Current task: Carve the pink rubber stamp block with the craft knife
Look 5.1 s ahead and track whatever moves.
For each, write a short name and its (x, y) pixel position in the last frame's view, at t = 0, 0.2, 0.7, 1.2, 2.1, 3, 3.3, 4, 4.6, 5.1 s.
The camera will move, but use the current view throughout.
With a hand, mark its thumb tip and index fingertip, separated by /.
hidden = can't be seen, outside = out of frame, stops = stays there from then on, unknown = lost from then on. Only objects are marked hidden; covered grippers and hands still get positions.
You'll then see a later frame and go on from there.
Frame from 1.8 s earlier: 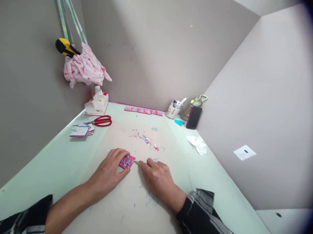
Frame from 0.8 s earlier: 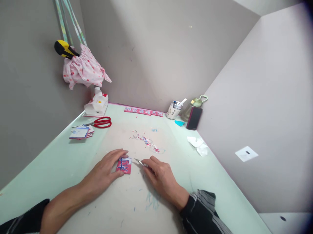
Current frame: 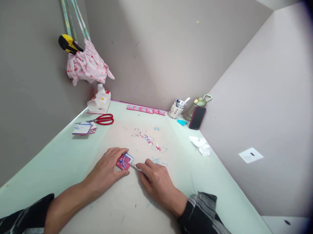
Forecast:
pink rubber stamp block: (125, 161) (125, 161) (125, 160) (127, 163) (132, 170) (127, 165) stops
silver craft knife: (138, 169) (138, 169) (138, 170) (145, 159) (145, 159) (144, 159) (143, 165) (141, 167) (138, 164) (137, 163)
left hand: (125, 168)/(128, 151) (125, 168)/(128, 151) (124, 165)/(126, 150) (123, 164)/(127, 145) (130, 172)/(134, 152) (131, 167)/(130, 149) (129, 166)/(130, 150) stops
right hand: (142, 172)/(136, 168) (143, 172)/(136, 168) (142, 173)/(137, 171) (146, 161)/(144, 165) (142, 164)/(143, 170) (148, 163)/(142, 159) (148, 170)/(141, 166) (147, 170)/(139, 167) stops

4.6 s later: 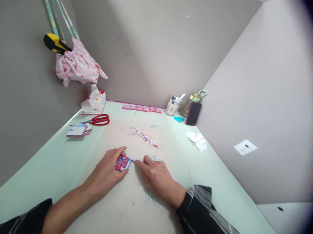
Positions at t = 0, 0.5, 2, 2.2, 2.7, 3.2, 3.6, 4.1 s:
silver craft knife: (135, 162) (135, 162) (134, 161) (134, 162) (143, 152) (137, 155) (137, 153) (137, 158)
left hand: (125, 166)/(127, 149) (124, 166)/(125, 148) (124, 167)/(125, 148) (124, 167)/(125, 149) (121, 166)/(125, 147) (119, 166)/(126, 147) stops
right hand: (144, 170)/(138, 167) (143, 170)/(137, 165) (144, 172)/(137, 167) (144, 172)/(136, 167) (145, 156)/(140, 153) (132, 163)/(134, 168) (130, 164)/(132, 166) (135, 165)/(135, 168)

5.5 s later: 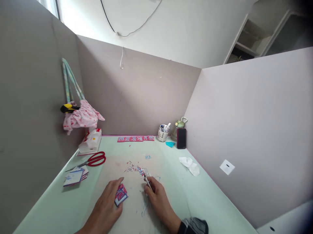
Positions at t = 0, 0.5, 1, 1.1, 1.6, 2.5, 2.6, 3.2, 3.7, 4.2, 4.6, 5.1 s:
silver craft knife: (148, 182) (145, 187) (142, 193) (141, 194) (134, 202) (133, 201) (133, 199) stops

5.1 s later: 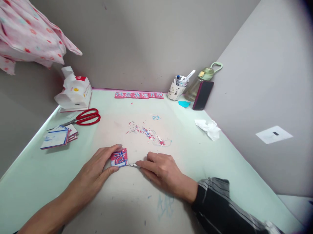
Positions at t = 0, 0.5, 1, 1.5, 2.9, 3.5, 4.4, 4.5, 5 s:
pink rubber stamp block: (119, 157) (118, 157) (118, 157) (118, 157) hidden (119, 158) (119, 158) (119, 158) (125, 162)

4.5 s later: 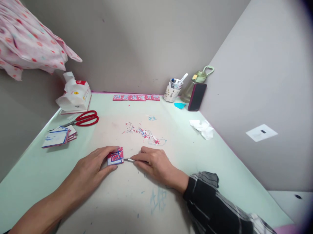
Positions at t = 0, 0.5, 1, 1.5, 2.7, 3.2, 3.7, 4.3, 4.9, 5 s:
pink rubber stamp block: (115, 156) (121, 159) (115, 156) (115, 158) stops
silver craft knife: (132, 161) (131, 160) (131, 161) (129, 162) (126, 171) (129, 164) (129, 164) (128, 166) stops
left hand: (117, 162)/(119, 151) (121, 157)/(122, 161) (123, 158)/(121, 151) (118, 161)/(120, 147) stops
right hand: (136, 162)/(131, 161) (135, 162)/(131, 160) (135, 162)/(131, 160) (136, 163)/(133, 162) (136, 168)/(131, 170) (135, 163)/(135, 165) (136, 162)/(135, 164) (137, 164)/(133, 166) stops

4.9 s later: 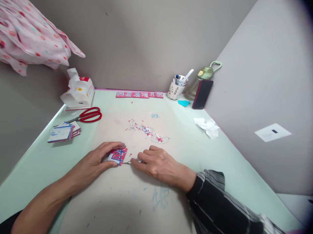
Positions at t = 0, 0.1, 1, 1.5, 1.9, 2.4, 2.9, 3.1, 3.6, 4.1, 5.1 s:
pink rubber stamp block: (117, 155) (117, 155) (114, 152) (104, 145) (112, 151) (118, 159) (120, 160) (120, 160) (125, 163) (131, 168) (128, 170)
silver craft knife: (131, 162) (131, 164) (136, 158) (134, 163) (154, 141) (141, 156) (137, 163) (137, 164) (150, 150) (147, 156) (147, 161)
left hand: (118, 159)/(123, 146) (118, 159)/(123, 146) (116, 156)/(115, 136) (108, 148)/(99, 130) (117, 152)/(114, 138) (115, 166)/(122, 148) (119, 167)/(122, 147) (116, 164)/(122, 148) (122, 168)/(127, 150) (128, 173)/(131, 153) (131, 170)/(131, 156)
right hand: (140, 162)/(136, 163) (140, 163)/(136, 164) (142, 158)/(142, 162) (139, 163)/(138, 165) (155, 143)/(153, 144) (146, 161)/(139, 157) (142, 168)/(136, 166) (143, 168)/(137, 167) (144, 159)/(142, 147) (137, 171)/(139, 173) (131, 180)/(136, 180)

